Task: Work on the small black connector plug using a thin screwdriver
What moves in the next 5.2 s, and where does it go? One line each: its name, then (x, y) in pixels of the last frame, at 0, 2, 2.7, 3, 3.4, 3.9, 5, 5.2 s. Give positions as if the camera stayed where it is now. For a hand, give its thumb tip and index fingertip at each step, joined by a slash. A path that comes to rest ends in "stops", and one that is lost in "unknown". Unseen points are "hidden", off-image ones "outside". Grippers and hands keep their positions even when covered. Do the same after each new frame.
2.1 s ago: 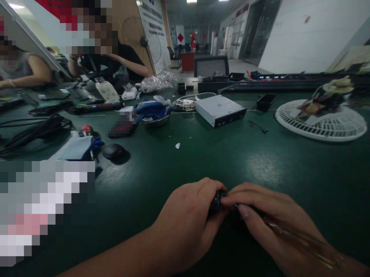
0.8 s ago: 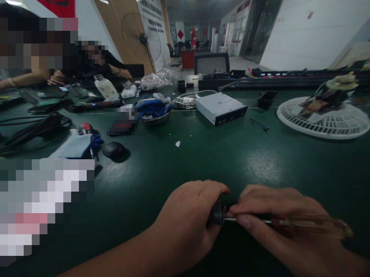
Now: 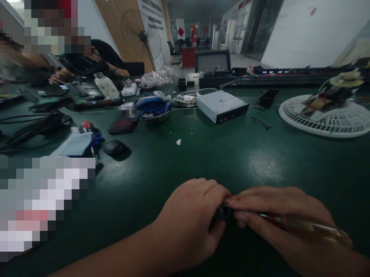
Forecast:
small black connector plug: (223, 211) (221, 210) (223, 206) (221, 204) (223, 207) (222, 210) (227, 211) (226, 212)
thin screwdriver with amber handle: (286, 222) hidden (285, 219) (288, 216) (287, 218) (284, 219) (282, 215) (282, 215)
left hand: (219, 218)/(229, 209) (220, 216)/(232, 203) (220, 216)/(228, 205) (226, 215)/(230, 192) (226, 221)/(233, 200) (221, 216)/(232, 197) (235, 224)/(243, 202) (233, 223)/(242, 203)

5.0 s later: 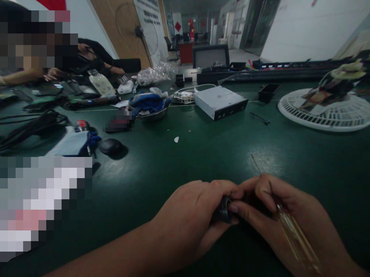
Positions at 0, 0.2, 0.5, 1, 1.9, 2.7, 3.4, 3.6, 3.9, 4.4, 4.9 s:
small black connector plug: (224, 209) (223, 211) (225, 213) (230, 219) (220, 204) (222, 211) (225, 215) (223, 210) (224, 209) (201, 186) (209, 193)
thin screwdriver with amber handle: (282, 213) (283, 213) (283, 213) (278, 210) (308, 208) (300, 228) (302, 234) (300, 234) (291, 229) (269, 211) (266, 214)
left hand: (233, 222)/(241, 200) (231, 222)/(239, 200) (231, 223)/(240, 205) (236, 232)/(245, 213) (223, 209)/(232, 192) (225, 218)/(234, 204) (222, 222)/(236, 203) (222, 220)/(236, 200) (223, 220)/(235, 201) (210, 189)/(208, 164) (213, 202)/(218, 175)
right hand: (236, 205)/(270, 219) (236, 206)/(271, 218) (238, 208)/(274, 220) (235, 205)/(267, 214) (327, 191)/(261, 195) (256, 202)/(255, 232) (250, 204)/(249, 238) (254, 209)/(251, 240) (242, 203)/(241, 230) (235, 203)/(234, 207) (239, 213)/(253, 224)

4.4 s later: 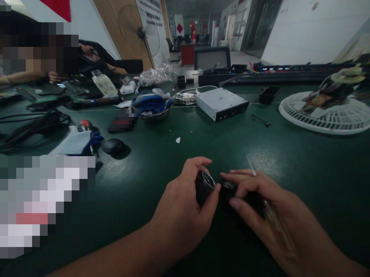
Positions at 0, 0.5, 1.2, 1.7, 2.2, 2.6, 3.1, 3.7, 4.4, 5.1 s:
small black connector plug: (205, 185) (212, 192) (220, 211) (222, 212) (225, 210) (229, 213) (229, 220) (215, 195) (220, 203) (220, 204)
thin screwdriver with amber handle: (269, 209) (266, 212) (275, 214) (270, 209) (266, 203) (265, 210) (264, 209) (297, 203) (297, 222) (297, 226)
left hand: (213, 188)/(211, 164) (216, 200)/(221, 175) (217, 220)/(235, 191) (222, 223)/(239, 198) (230, 221)/(242, 200) (237, 228)/(247, 208) (227, 222)/(250, 209) (221, 203)/(222, 188) (224, 213)/(228, 197) (224, 214)/(228, 199)
right hand: (237, 201)/(236, 205) (240, 211)/(254, 222) (235, 213)/(261, 223) (235, 211)/(262, 220) (232, 203)/(256, 210) (232, 206)/(251, 215) (232, 211)/(255, 218) (292, 190)/(249, 192) (262, 204)/(258, 233) (258, 204)/(249, 226)

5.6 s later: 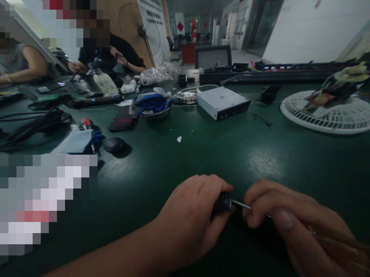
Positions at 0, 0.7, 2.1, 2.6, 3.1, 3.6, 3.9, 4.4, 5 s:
small black connector plug: (223, 203) (224, 203) (223, 203) (224, 203) (222, 202) (216, 193) (218, 196) (219, 200) (222, 204)
thin screwdriver with amber handle: (304, 228) (300, 221) (297, 223) (296, 225) (301, 225) (257, 205) (261, 207) (281, 210) (285, 216)
left hand: (225, 212)/(231, 197) (225, 212)/(232, 199) (224, 210)/(231, 198) (224, 212)/(232, 200) (222, 209)/(229, 196) (218, 197)/(223, 189) (220, 201)/(225, 194) (221, 209)/(227, 198) (222, 213)/(231, 202)
right hand: (264, 208)/(255, 229) (256, 198)/(255, 225) (252, 198)/(253, 223) (251, 200)/(250, 224) (264, 203)/(258, 230) (235, 208)/(243, 212) (240, 206)/(256, 212) (242, 205)/(272, 218) (238, 213)/(271, 223)

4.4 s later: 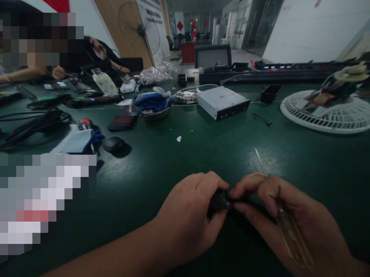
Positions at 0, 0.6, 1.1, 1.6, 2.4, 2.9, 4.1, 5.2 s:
small black connector plug: (219, 200) (221, 204) (220, 201) (219, 200) (225, 204) (228, 209) (231, 209) (229, 215)
thin screwdriver with amber handle: (281, 209) (284, 216) (271, 211) (278, 212) (285, 216) (279, 210) (269, 210) (265, 203)
left hand: (221, 208)/(227, 198) (221, 213)/(231, 201) (219, 207)/(228, 197) (219, 209)/(227, 197) (228, 211)/(236, 204) (233, 219)/(240, 203) (240, 218)/(245, 205) (236, 224)/(245, 211)
right hand: (241, 204)/(271, 218) (238, 212)/(271, 223) (238, 207)/(262, 218) (236, 213)/(267, 220) (239, 210)/(271, 223) (242, 209)/(270, 219) (236, 205)/(256, 216) (236, 202)/(253, 211)

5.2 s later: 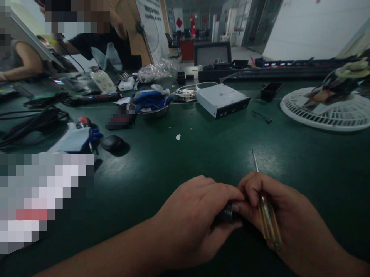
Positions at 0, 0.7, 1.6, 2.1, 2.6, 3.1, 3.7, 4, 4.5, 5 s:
small black connector plug: (227, 214) (231, 223) (233, 217) (233, 221) (212, 188) (219, 197) stops
thin screwdriver with amber handle: (264, 202) (266, 210) (269, 203) (265, 202) (294, 205) (298, 217) stops
left hand: (235, 223)/(244, 210) (235, 235)/(247, 221) (238, 230)/(250, 210) (234, 223)/(248, 214) (219, 195)/(222, 173) (227, 202)/(233, 192) (226, 202)/(233, 191) (225, 201)/(233, 192) stops
right hand: (235, 201)/(252, 210) (237, 217)/(254, 220) (236, 206)/(257, 212) (237, 210)/(252, 208) (288, 199)/(253, 198) (256, 198)/(247, 218) (260, 202)/(248, 216) (259, 195)/(253, 224) (256, 198)/(252, 225) (255, 199)/(251, 224)

